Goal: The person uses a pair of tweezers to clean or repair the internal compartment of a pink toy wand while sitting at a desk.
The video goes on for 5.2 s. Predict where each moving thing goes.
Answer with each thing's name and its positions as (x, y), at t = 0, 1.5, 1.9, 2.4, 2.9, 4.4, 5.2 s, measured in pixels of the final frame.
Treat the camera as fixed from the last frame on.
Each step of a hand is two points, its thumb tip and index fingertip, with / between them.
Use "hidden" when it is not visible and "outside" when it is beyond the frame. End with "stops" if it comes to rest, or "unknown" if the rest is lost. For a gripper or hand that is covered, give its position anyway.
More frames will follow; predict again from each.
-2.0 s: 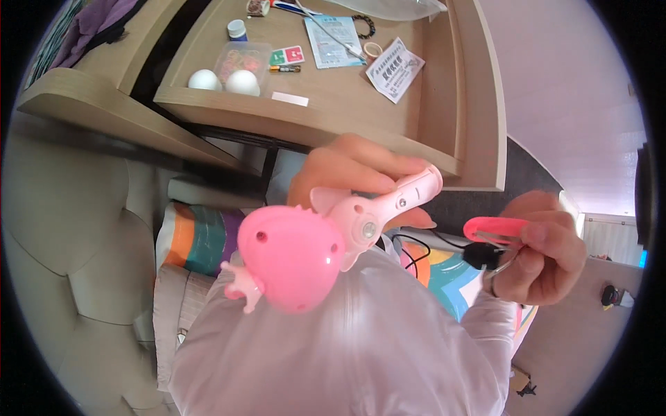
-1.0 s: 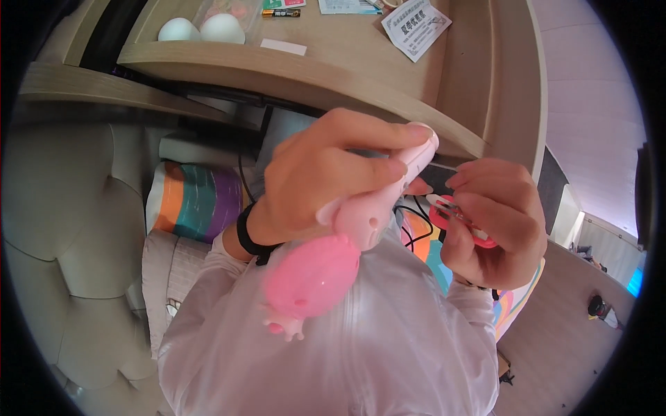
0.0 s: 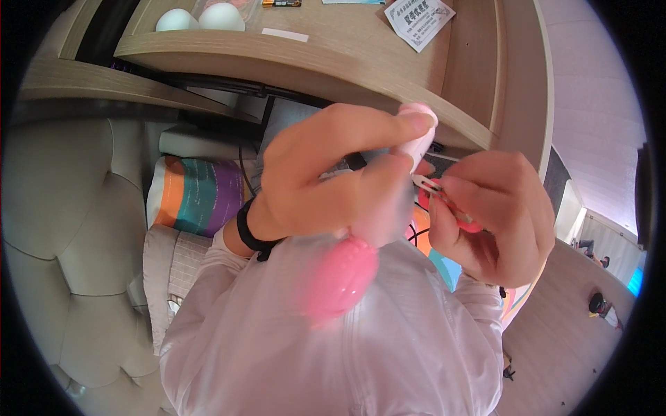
pink heart-shaped toy wand: (375, 218) (338, 198) (347, 216) (357, 208) (350, 171) (346, 134) (320, 184)
red-pink metal hair clip: (443, 200) (421, 175) (438, 167) (465, 175) (426, 173) (405, 159) (361, 204)
left hand: (403, 164)/(399, 163) (383, 164)/(377, 150) (404, 207)/(377, 150) (348, 148)/(397, 171) (361, 185)/(381, 145) (348, 144)/(362, 103) (339, 184)/(337, 185)
right hand: (439, 188)/(460, 188) (431, 161)/(444, 158) (455, 143)/(444, 142) (530, 175)/(511, 151) (420, 163)/(440, 160) (396, 132)/(418, 135) (337, 186)/(347, 190)

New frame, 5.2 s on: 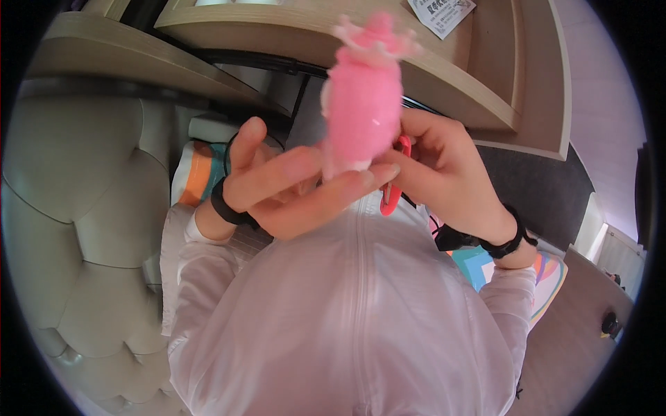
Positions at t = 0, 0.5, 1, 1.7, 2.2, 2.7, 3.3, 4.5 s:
pink heart-shaped toy wand: (354, 156) (321, 100) (331, 96) (295, 129) (324, 136) (339, 140) (394, 168) (362, 106)
red-pink metal hair clip: (394, 179) (422, 159) (412, 173) (469, 174) (406, 146) (405, 144) (456, 134) (454, 146)
left hand: (373, 158)/(372, 156) (336, 114)/(371, 108) (340, 121)/(365, 109) (336, 162)/(292, 66) (359, 159)/(334, 57) (368, 172)/(348, 66) (404, 179)/(400, 167) (390, 114)/(377, 63)
right hand: (371, 158)/(381, 165) (410, 140)/(414, 139) (369, 160)/(395, 152) (419, 223)/(456, 166) (369, 201)/(427, 156) (378, 203)/(435, 158) (403, 122)/(448, 110) (428, 153)/(444, 133)

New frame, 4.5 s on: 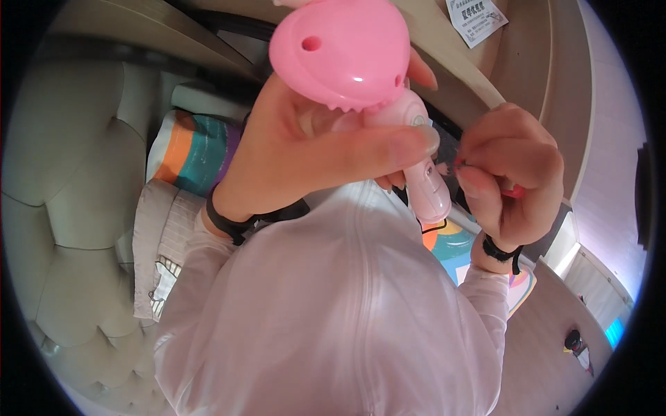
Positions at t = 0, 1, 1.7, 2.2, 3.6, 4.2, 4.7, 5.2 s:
pink heart-shaped toy wand: (393, 112) (422, 135) (412, 194) (379, 160) (448, 168) (414, 192) (386, 180) (366, 81)
red-pink metal hair clip: (479, 175) hidden (475, 171) (499, 185) hidden (508, 190) (436, 162) (487, 186)
left hand: (437, 138)/(411, 63) (439, 170)/(444, 121) (404, 192)/(426, 205) (417, 226)/(439, 142) (454, 208)/(458, 178) (429, 165)/(439, 95) (387, 169)/(393, 214) (371, 66)/(381, 33)
right hand: (450, 175)/(472, 158) (417, 246)/(472, 218) (469, 153)/(478, 153) (519, 167)/(514, 163) (432, 259)/(480, 242) (431, 197)/(445, 188) (416, 137)/(420, 146) (469, 170)/(485, 165)

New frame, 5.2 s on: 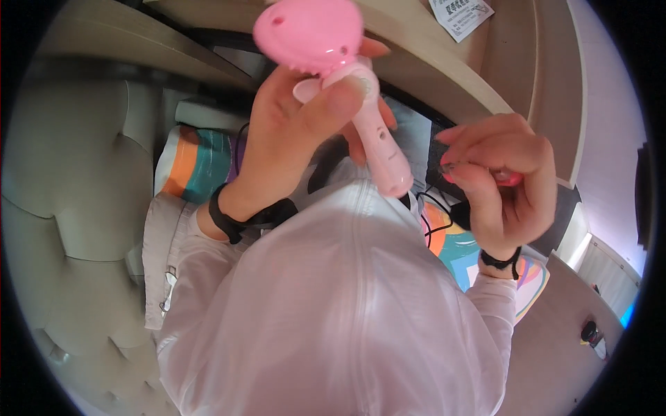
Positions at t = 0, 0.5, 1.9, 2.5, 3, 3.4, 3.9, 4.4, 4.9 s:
pink heart-shaped toy wand: (349, 83) (426, 128) (365, 148) (366, 147) (370, 166) (355, 158) (369, 197) (349, 136) (397, 125)
red-pink metal hair clip: (479, 174) (457, 170) (460, 170) (437, 160) (418, 153) (404, 148) (404, 160) (480, 174) (450, 170)
left hand: (344, 66)/(363, 36) (440, 143)/(442, 129) (404, 195)/(397, 111) (403, 175)/(399, 119) (406, 183)/(397, 133) (394, 183)/(393, 134) (394, 204)/(381, 198) (374, 205)/(360, 67) (415, 148)/(426, 107)
right hand: (459, 160)/(475, 153) (421, 214)/(462, 213) (399, 161)/(436, 146) (404, 135)/(430, 136) (424, 163)/(434, 143) (432, 171)/(433, 145) (425, 175)/(431, 150) (445, 177)/(471, 156) (431, 206)/(460, 203)

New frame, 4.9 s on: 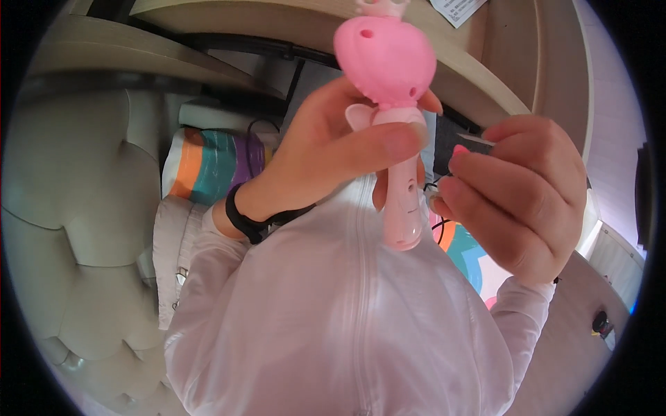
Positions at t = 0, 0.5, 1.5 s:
pink heart-shaped toy wand: (398, 116) (413, 120) (401, 117)
left hand: (417, 139)/(427, 96) (435, 138)/(441, 117) (430, 140)/(409, 67)
right hand: (437, 198)/(466, 195) (435, 196)/(454, 187) (441, 160)/(464, 142)

